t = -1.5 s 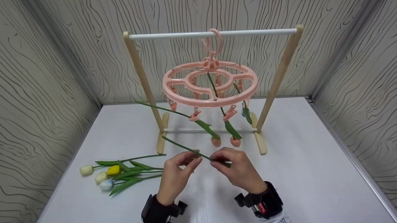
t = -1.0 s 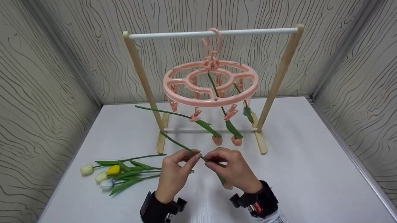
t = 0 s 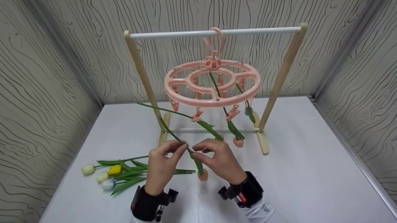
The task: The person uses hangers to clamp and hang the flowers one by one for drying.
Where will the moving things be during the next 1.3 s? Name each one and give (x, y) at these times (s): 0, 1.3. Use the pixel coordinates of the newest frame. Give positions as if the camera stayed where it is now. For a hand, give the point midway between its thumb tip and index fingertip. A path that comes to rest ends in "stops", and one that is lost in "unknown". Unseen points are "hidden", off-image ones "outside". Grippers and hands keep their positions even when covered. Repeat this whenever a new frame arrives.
pink tulip: (190, 151) (201, 141)
left hand: (193, 150) (174, 106)
right hand: (197, 157) (203, 149)

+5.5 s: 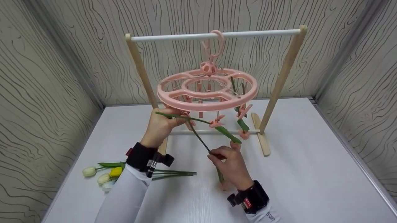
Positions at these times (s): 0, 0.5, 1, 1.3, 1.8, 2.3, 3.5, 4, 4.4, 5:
pink tulip: (210, 151) (206, 145) (199, 127) (199, 127) (197, 126) (195, 125) (193, 124) (195, 123) (195, 124) (194, 119)
left hand: (194, 121) (195, 122) (193, 122) (191, 122) (193, 121) (189, 120) (190, 118) (192, 115) (192, 116) (187, 113)
right hand: (213, 161) (209, 153) (201, 136) (201, 135) (198, 135) (197, 132) (197, 132) (197, 131) (196, 134) (203, 152)

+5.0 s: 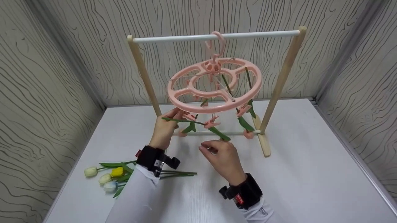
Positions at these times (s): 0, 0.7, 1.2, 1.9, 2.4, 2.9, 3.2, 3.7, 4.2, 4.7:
pink tulip: (195, 119) (186, 113) stops
cream white tulip: (129, 175) (129, 175) (129, 175) (130, 175) (151, 161) (168, 163) (195, 168) (220, 171) (222, 172) (237, 170)
left hand: (188, 113) (174, 142) (168, 173) (166, 180) (161, 166) (173, 162) (200, 168) (226, 175) (225, 172) (175, 137)
right hand: (204, 152) (232, 155) (259, 159) (262, 169) (259, 173) (248, 180) (241, 181) (230, 185) (228, 187) (241, 182)

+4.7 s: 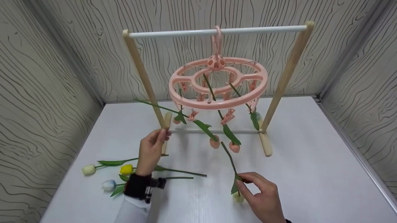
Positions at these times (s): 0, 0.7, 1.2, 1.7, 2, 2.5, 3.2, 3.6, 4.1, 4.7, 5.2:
pink round clip hanger: (218, 82) (218, 82) (217, 82) (216, 83) (215, 84) (213, 84) (213, 89) (212, 92) (216, 92) stops
cream white tulip: (236, 174) (242, 172) (246, 171) (246, 176) (248, 181) (243, 185) (235, 185) (229, 169) (232, 156) (232, 151) (230, 149)
left hand: (174, 135) (179, 98) (187, 91) (188, 98) (189, 103) (185, 109) (206, 139) (215, 145) (221, 146) (220, 151) (220, 151)
right hand: (241, 183) (246, 183) (249, 184) (249, 185) (248, 188) (245, 191) (239, 189) (234, 176) (234, 166) (236, 161) (234, 159)

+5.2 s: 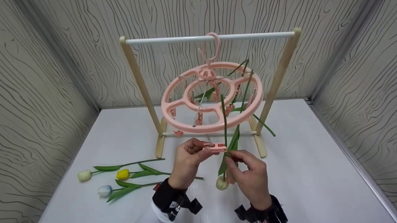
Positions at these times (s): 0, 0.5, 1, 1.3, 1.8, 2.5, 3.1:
pink round clip hanger: (212, 96) (211, 95) (210, 91) stops
cream white tulip: (226, 149) (225, 148) (221, 140) (214, 139) (204, 140) (199, 141) (199, 138)
left hand: (216, 153) (217, 149) (217, 140) (211, 137) (205, 136) (198, 135) (177, 152)
right hand: (230, 160) (227, 158) (223, 155) (225, 157) (228, 159) (232, 161) (242, 168)

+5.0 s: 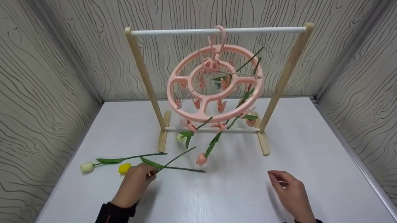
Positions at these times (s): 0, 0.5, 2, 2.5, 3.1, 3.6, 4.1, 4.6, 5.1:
pink round clip hanger: (215, 82) (215, 82) (215, 82) (215, 82) (217, 81) (217, 83) (213, 83) (217, 88) (217, 89)
pale blue tulip: (156, 172) (204, 176) (223, 177) (223, 177) (220, 169) (224, 164) (223, 167) (225, 171) (217, 167)
left hand: (163, 181) (198, 176) (220, 175) (166, 119) (185, 97) (188, 107) (187, 114) (198, 124) (205, 142)
right hand: (274, 179) (264, 180) (222, 184) (224, 182) (226, 181) (228, 182) (227, 183) (228, 184) (221, 177)

